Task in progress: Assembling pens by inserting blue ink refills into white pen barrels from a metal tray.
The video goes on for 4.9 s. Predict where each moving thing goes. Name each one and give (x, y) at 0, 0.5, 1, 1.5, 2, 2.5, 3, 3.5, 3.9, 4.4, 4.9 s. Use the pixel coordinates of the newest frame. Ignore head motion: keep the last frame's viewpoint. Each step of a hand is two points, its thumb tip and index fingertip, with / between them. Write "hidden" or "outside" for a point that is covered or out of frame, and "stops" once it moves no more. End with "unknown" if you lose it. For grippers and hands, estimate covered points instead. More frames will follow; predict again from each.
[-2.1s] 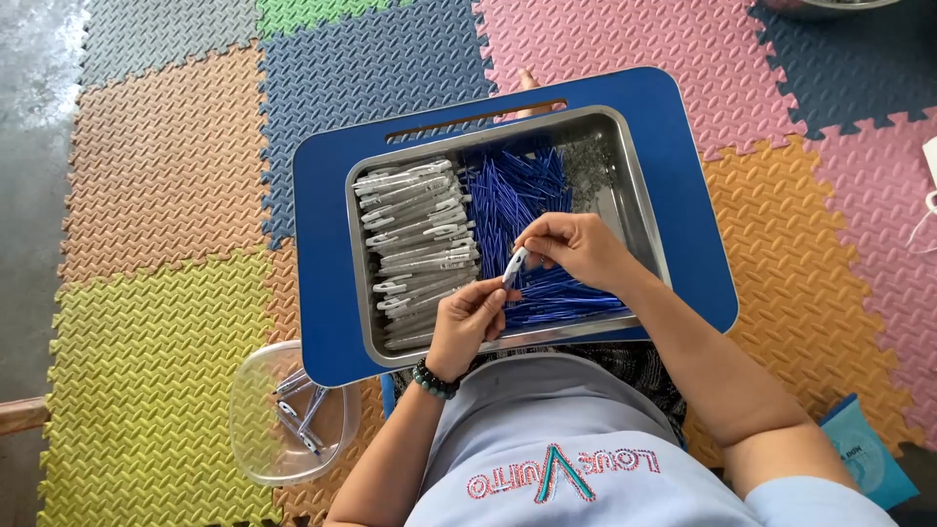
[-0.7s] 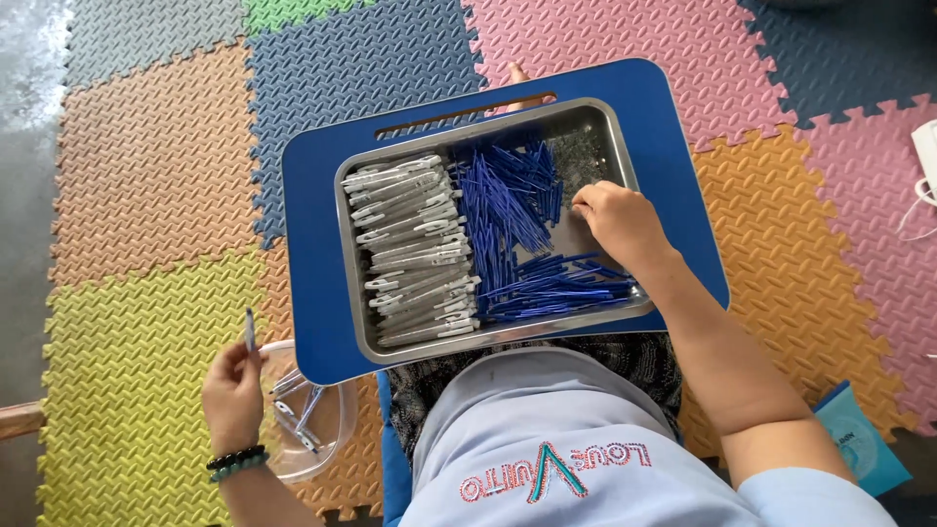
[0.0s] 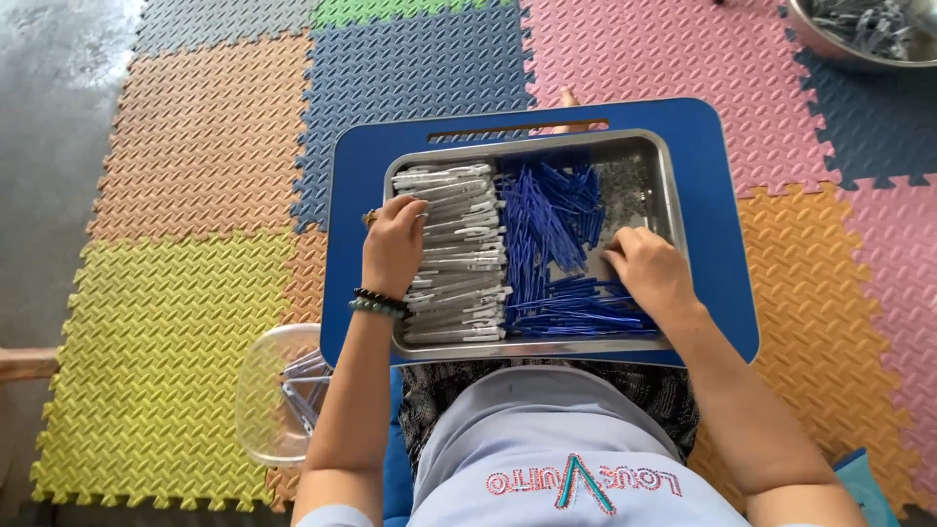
white pen barrel: hidden hidden hidden (529, 270) (516, 294) (539, 309) (536, 307) (509, 294) stops
blue ink refill: hidden hidden hidden hidden hidden hidden hidden hidden (565, 212) (537, 252) hidden
left hand: (421, 218)/(426, 205) (439, 221)/(434, 212) (438, 224)/(430, 216) (504, 271)/(512, 263) (523, 281)/(516, 268) (549, 315)/(549, 295) (541, 316)/(542, 299) (515, 298)/(521, 271) (519, 301)/(520, 269) (524, 302)/(525, 269) (517, 299)/(516, 266)
right hand: (608, 257)/(617, 251) (614, 252)/(614, 251) (618, 258)/(617, 253) (587, 259)/(580, 256) (544, 311)/(537, 305) (547, 299)/(547, 289) (541, 306)/(542, 303) (547, 227)/(563, 231) (567, 199)/(573, 181) (548, 225)/(548, 204) (550, 262)/(554, 260)

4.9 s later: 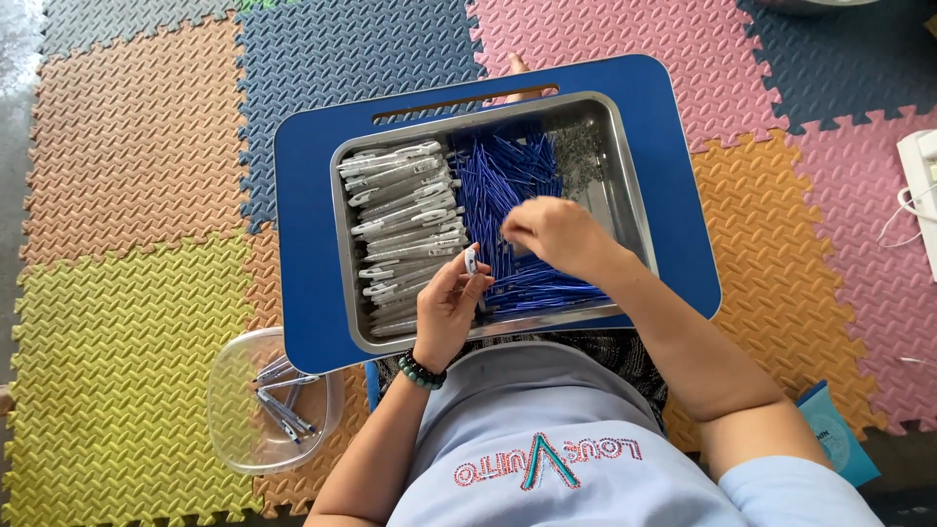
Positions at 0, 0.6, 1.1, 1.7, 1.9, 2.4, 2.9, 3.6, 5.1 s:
white pen barrel: (473, 271) (482, 270) (488, 273) (492, 274) (492, 271) (491, 281) (486, 278) (345, 257) hidden
left hand: (478, 276)/(473, 243) (486, 278)/(481, 242) (497, 283)/(491, 246) (499, 284)/(493, 249) (498, 283)/(495, 258) (496, 289)/(495, 264) (493, 287)/(487, 260) (357, 276)/(345, 251) (400, 183)/(403, 171)
right hand: (508, 235)/(512, 233) (512, 231)/(501, 209) (505, 240)/(495, 198) (492, 246)/(486, 208) (502, 226)/(507, 194) (507, 221)/(501, 202) (503, 222)/(500, 227) (533, 220)/(524, 208) (574, 183)/(575, 184)

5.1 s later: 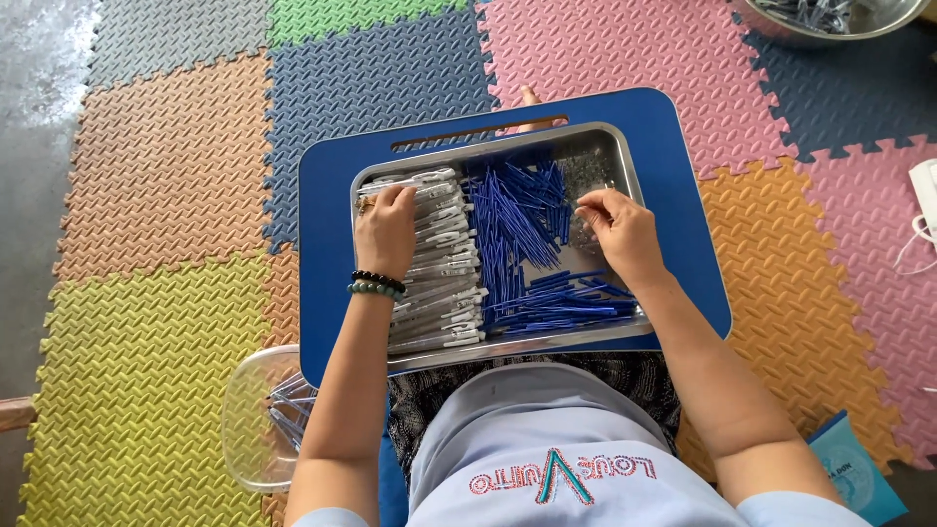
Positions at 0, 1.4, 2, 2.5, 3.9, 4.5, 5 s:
white pen barrel: hidden (501, 281) (495, 290) (487, 283) (480, 288) (483, 302) (483, 301)
left hand: (412, 204)/(414, 193) (506, 293)/(505, 267) (502, 298)/(501, 273) (492, 293)/(490, 265) (478, 286)/(467, 253) (476, 289)/(432, 245) (486, 300)/(472, 264)
right hand: (579, 206)/(580, 206) (512, 253)/(515, 240) (503, 268)/(501, 262) (513, 258)/(509, 230) (553, 278)/(560, 274) (553, 270)/(552, 262) (546, 242)/(539, 234)

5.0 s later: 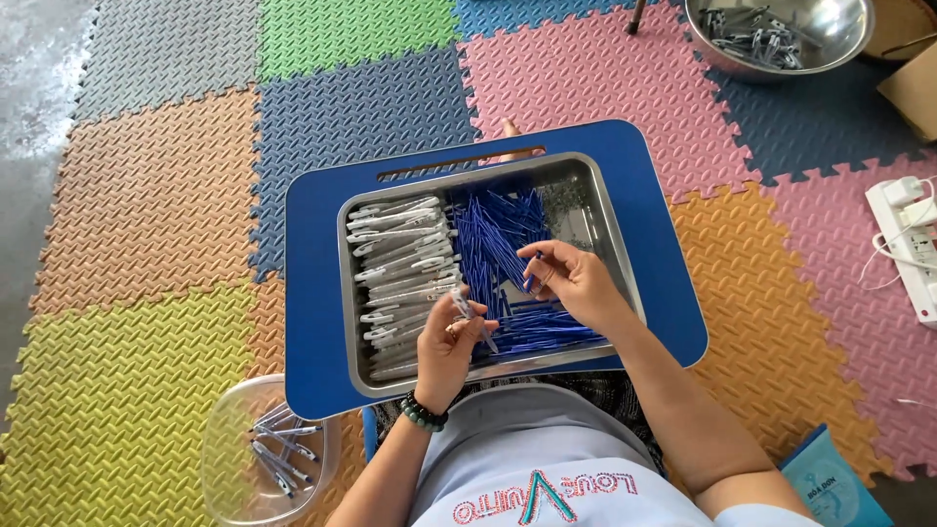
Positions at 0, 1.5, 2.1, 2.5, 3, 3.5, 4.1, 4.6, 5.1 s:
white pen barrel: (473, 321) (489, 320) (488, 315) (485, 315) (486, 316) (488, 319) (494, 326) (494, 338) (497, 340)
short blue pen insert: (533, 272) (498, 279) (492, 287) hidden hidden hidden hidden hidden hidden
left hand: (476, 320)/(461, 285) (494, 330)/(494, 306) (492, 325)/(490, 303) (489, 323)/(487, 303) (490, 323)/(489, 309) (493, 324)/(493, 308) (500, 332)/(497, 315) (502, 337)/(501, 322) (504, 341)/(501, 325)
right hand: (531, 262)/(525, 254) (497, 282)/(497, 255) (497, 274)/(493, 266) (490, 277)/(489, 277) (493, 282)/(497, 288) (497, 277)/(501, 282) (502, 274)/(515, 288) (503, 279)/(515, 293) (504, 271)/(527, 301)

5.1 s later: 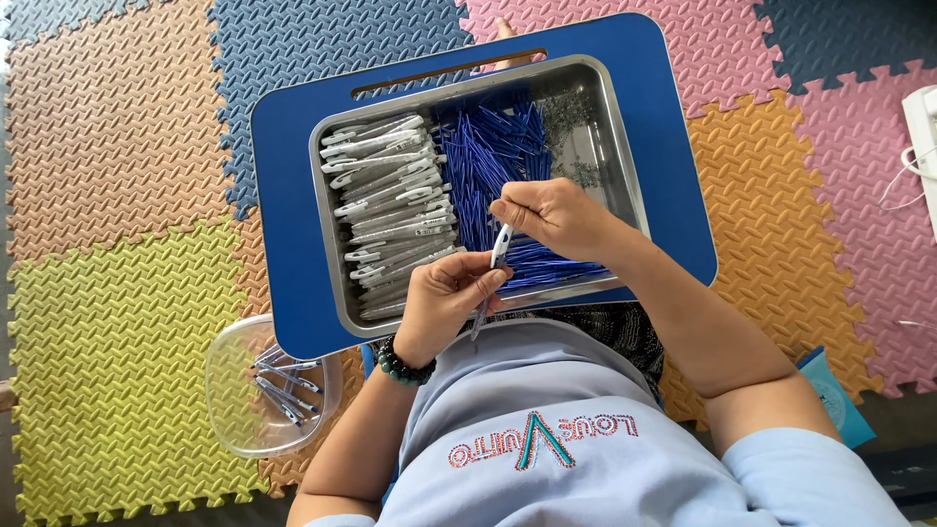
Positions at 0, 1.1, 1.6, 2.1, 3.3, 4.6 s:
white pen barrel: (492, 275) (269, 395) hidden hidden hidden hidden
left hand: (499, 276)/(497, 258) (277, 397)/(273, 394) (204, 342)/(195, 332) (412, 240)/(417, 227) (489, 265)/(486, 252) (482, 269)/(488, 246)
right hand: (498, 198)/(524, 231) (543, 304)/(524, 290) (570, 219)/(567, 218) (568, 220)/(577, 214) (492, 232)/(494, 223) (505, 192)/(507, 184)

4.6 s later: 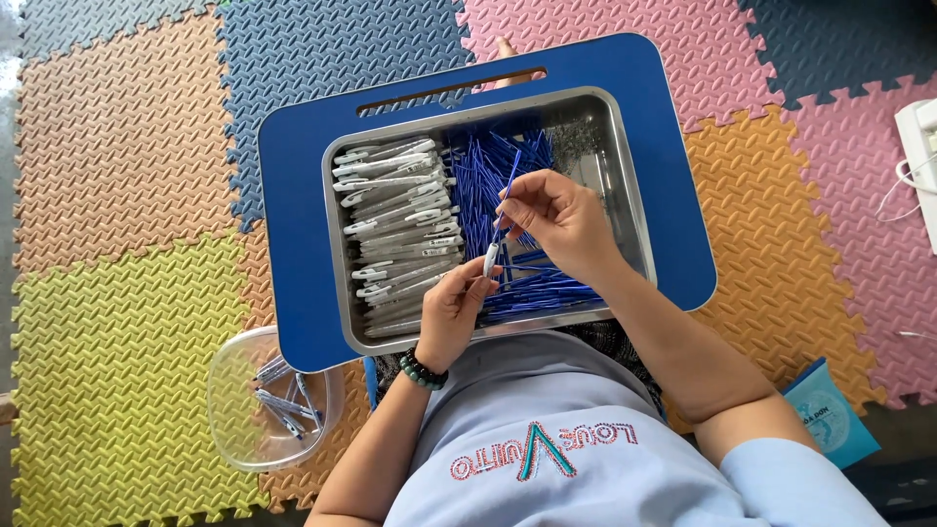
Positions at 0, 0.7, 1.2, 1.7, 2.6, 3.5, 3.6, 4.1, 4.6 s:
white pen barrel: (488, 268) (478, 267) (489, 266) (492, 267) (487, 262) (289, 268) (235, 298) hidden hidden
left hand: (483, 279)/(489, 256) (476, 274)/(481, 251) (484, 278)/(490, 255) (486, 280)/(494, 258) (483, 277)/(489, 254) (306, 288)/(298, 267) (238, 320)/(235, 300) (297, 300)/(291, 281) (404, 250)/(409, 231)
right hand: (507, 203)/(509, 196) (537, 260)/(539, 251) (514, 239)/(516, 238) (506, 235)/(503, 201) (501, 226)/(498, 230) (569, 198)/(569, 196) (582, 210)/(582, 214) (576, 252)/(585, 252) (568, 240)/(572, 241)

